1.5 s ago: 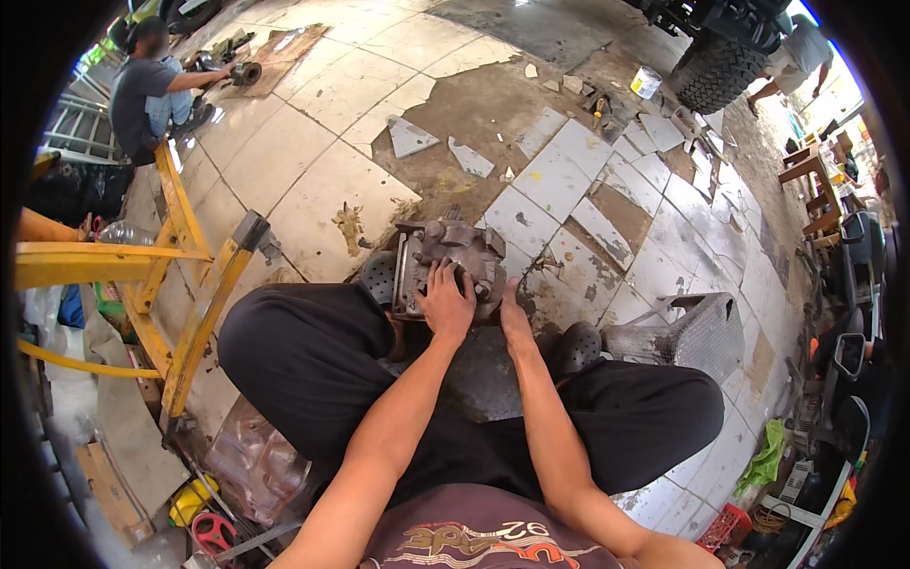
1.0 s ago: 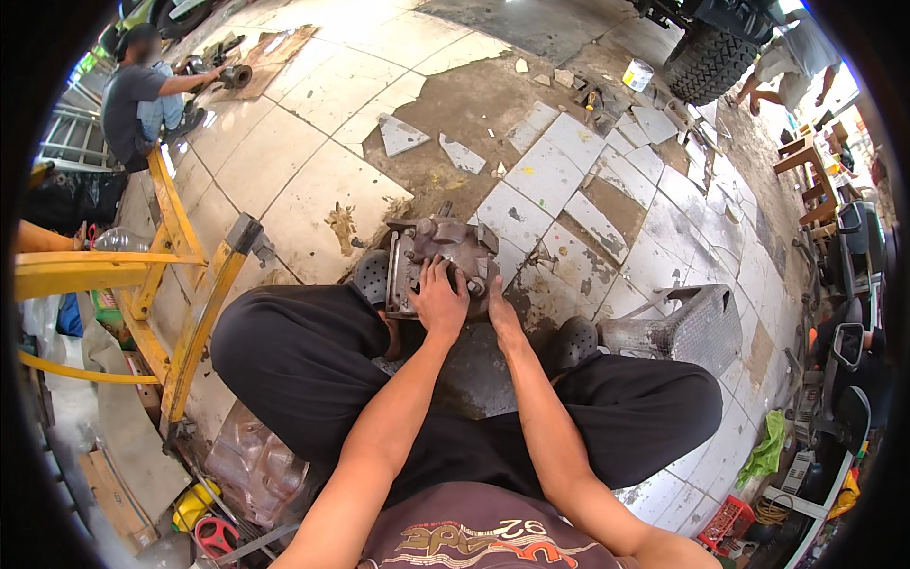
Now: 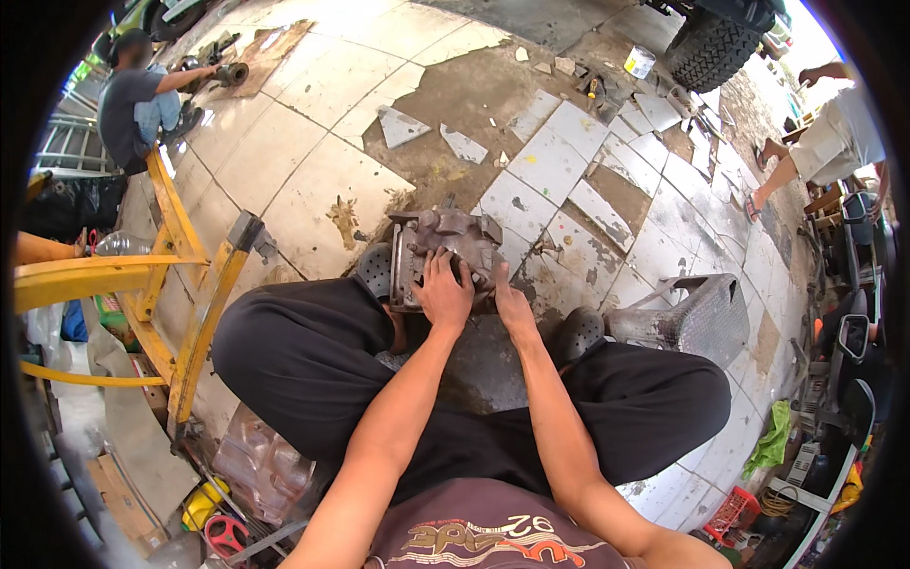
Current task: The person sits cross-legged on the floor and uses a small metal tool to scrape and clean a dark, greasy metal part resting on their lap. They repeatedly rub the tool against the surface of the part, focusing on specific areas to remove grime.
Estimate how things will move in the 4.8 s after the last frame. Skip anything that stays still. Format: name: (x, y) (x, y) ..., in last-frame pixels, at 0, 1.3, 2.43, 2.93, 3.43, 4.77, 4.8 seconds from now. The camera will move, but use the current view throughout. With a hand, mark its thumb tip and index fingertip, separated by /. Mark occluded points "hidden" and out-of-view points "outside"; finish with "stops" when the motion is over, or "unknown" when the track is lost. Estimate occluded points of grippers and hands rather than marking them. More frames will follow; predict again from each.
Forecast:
brown folded sandpaper sheet: hidden hidden (607, 241) (579, 256) (539, 260) hidden hidden
left hand: (460, 264)/(447, 254) (459, 263)/(445, 254) (501, 239)/(493, 223) (510, 366)/(498, 349) (474, 344)/(481, 336) (468, 257)/(475, 242) (466, 257)/(474, 242)
right hand: (505, 262)/(498, 293) (490, 271)/(496, 291) (600, 259)/(597, 261) (575, 266)/(570, 261) (538, 270)/(532, 264) (483, 267)/(488, 293) (482, 268)/(487, 293)

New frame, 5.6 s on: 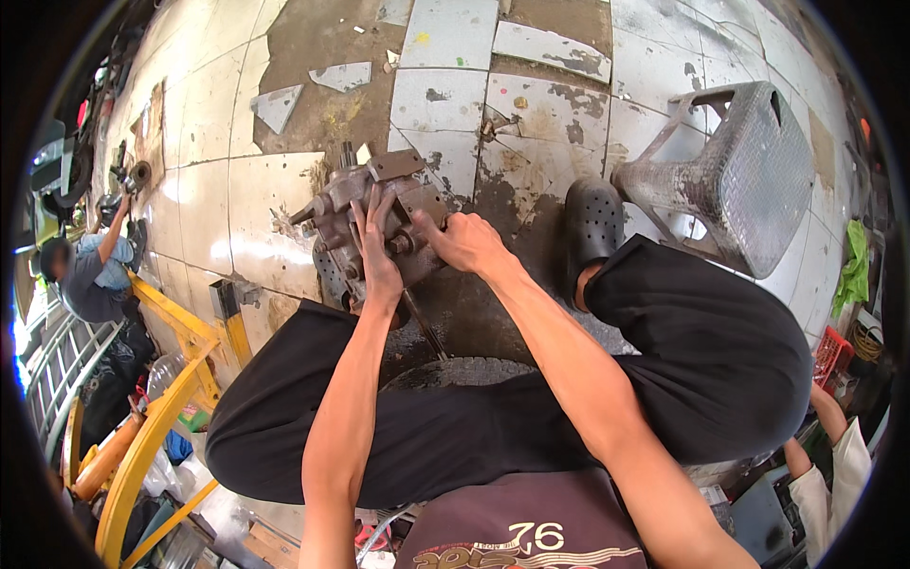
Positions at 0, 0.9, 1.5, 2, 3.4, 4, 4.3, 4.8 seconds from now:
brown folded sandpaper sheet: hidden (442, 239) (455, 249) (447, 236) (448, 243) (451, 226) (460, 266) (461, 287)
left hand: (367, 224)/(391, 192) (378, 222)/(394, 189) (375, 228)/(393, 192) (374, 228)/(392, 193) (377, 226)/(395, 190) (372, 188)/(380, 187) (387, 279)/(430, 237) (391, 304)/(391, 261)
right hand: (405, 229)/(450, 251) (408, 249)/(450, 236) (437, 248)/(453, 232) (433, 252)/(445, 232) (422, 288)/(435, 245) (472, 211)/(457, 199) (491, 256)/(468, 216) (521, 327)/(487, 242)

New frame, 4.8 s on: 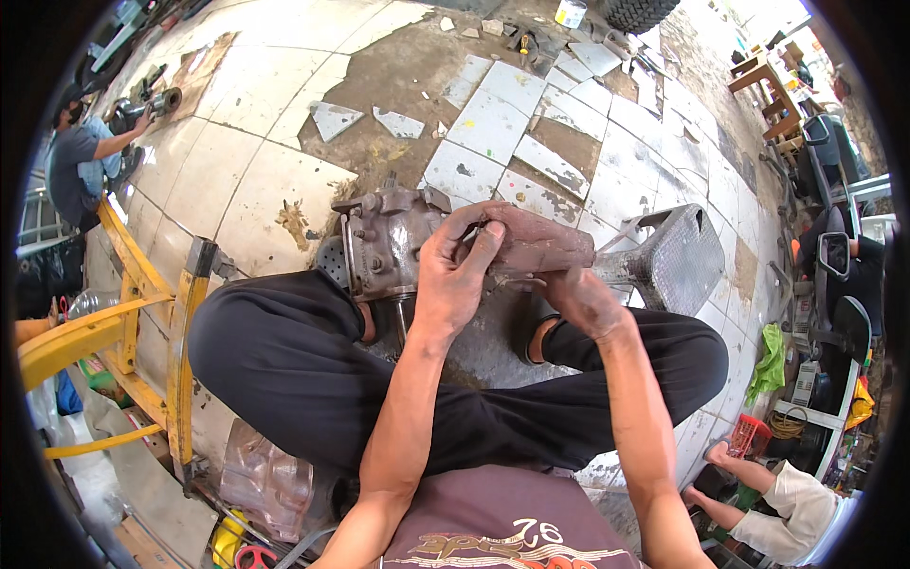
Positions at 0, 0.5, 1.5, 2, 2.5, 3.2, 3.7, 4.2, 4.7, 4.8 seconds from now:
brown folded sandpaper sheet: (529, 242) (537, 239) (448, 285) (450, 283) (449, 277) stops
left hand: (501, 229)/(503, 211) (504, 238)/(499, 223) (424, 248)/(397, 238) (419, 247)/(399, 241) (418, 248)/(398, 242) (438, 238)/(404, 235) (458, 351)/(439, 311) (400, 341)/(408, 299) (411, 363)/(418, 322) (410, 357)/(417, 316)
right hand: (559, 269)/(529, 238) (526, 222)/(515, 220) (450, 273)/(454, 259) (450, 276)/(453, 267) (450, 271)/(454, 265) (445, 270)/(450, 262) (429, 273)/(455, 260) stops

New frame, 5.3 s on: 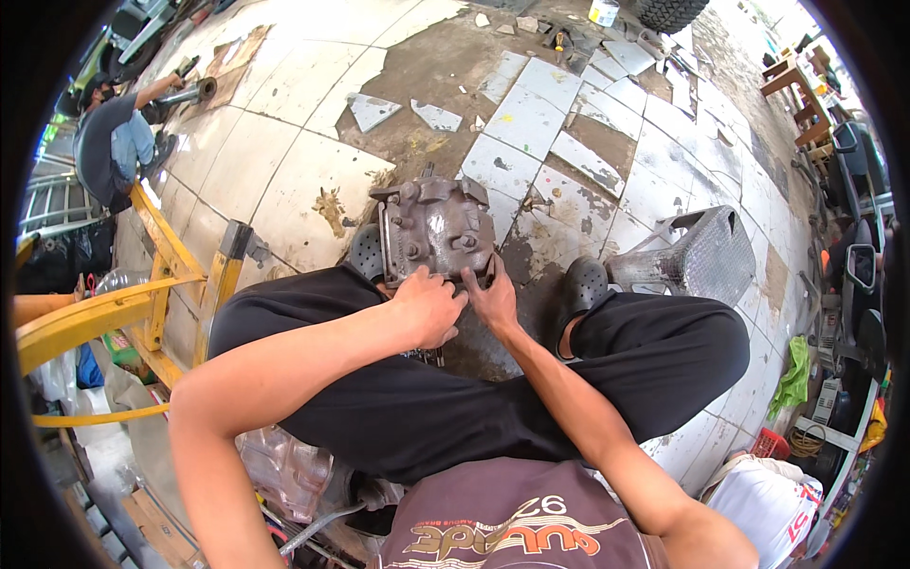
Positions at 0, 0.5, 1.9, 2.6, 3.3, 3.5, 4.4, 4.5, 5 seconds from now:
left hand: (449, 334)/(458, 294) (449, 349)/(456, 311) (455, 277)/(459, 246) (455, 294)/(453, 269) (448, 301)/(444, 276) (453, 299)/(448, 275) (442, 308)/(440, 281) stops
right hand: (465, 264)/(490, 250) (469, 249)/(487, 251) (463, 261)/(492, 242) (480, 250)/(494, 250) (481, 254)/(493, 248) (483, 259)/(496, 249) (470, 259)/(494, 249) stops

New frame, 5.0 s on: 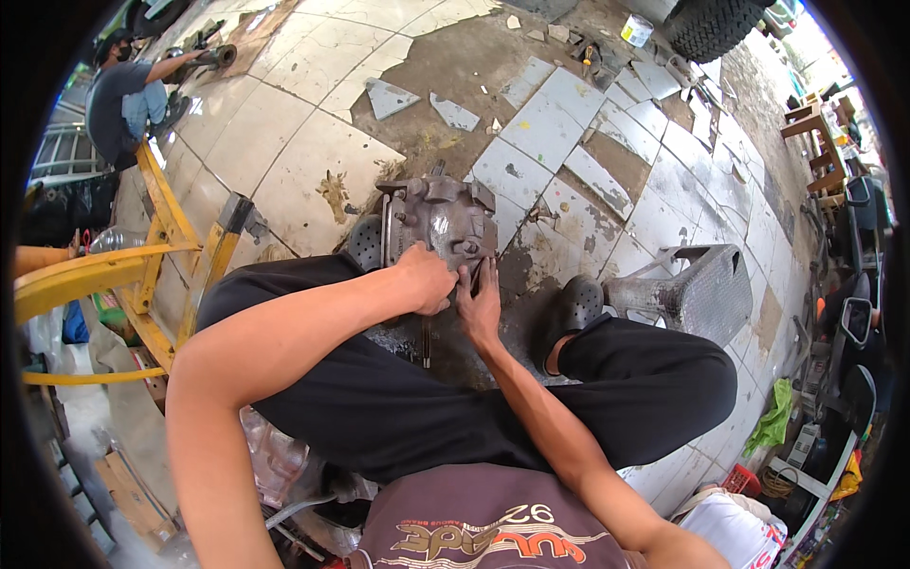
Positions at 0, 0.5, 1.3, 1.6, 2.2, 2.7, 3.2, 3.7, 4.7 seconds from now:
left hand: (439, 307)/(438, 281) (433, 300)/(433, 271) (454, 243)/(449, 229) stops
right hand: (465, 262)/(494, 251) (467, 260)/(495, 252) (474, 260)/(492, 250) (470, 270)/(494, 254) (468, 270)/(492, 252) (466, 271)/(492, 252) (459, 271)/(493, 249) (461, 271)/(488, 245) (454, 270)/(476, 242)

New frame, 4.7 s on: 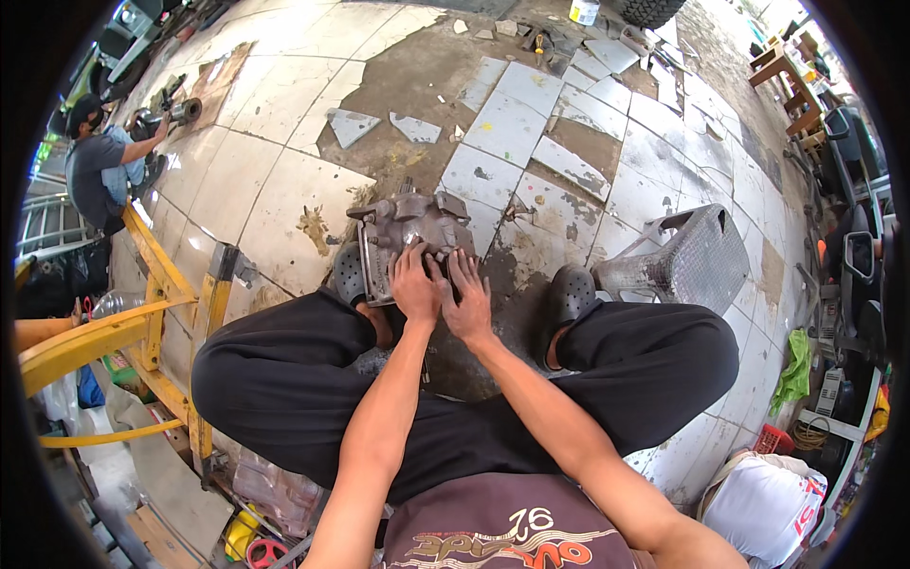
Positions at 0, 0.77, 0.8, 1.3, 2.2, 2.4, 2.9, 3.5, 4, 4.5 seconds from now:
right hand: (437, 285)/(455, 254) (438, 282)/(465, 252) (437, 283)/(464, 253) (436, 281)/(467, 252) (435, 281)/(465, 250) (433, 284)/(466, 252) (444, 279)/(469, 254) stops

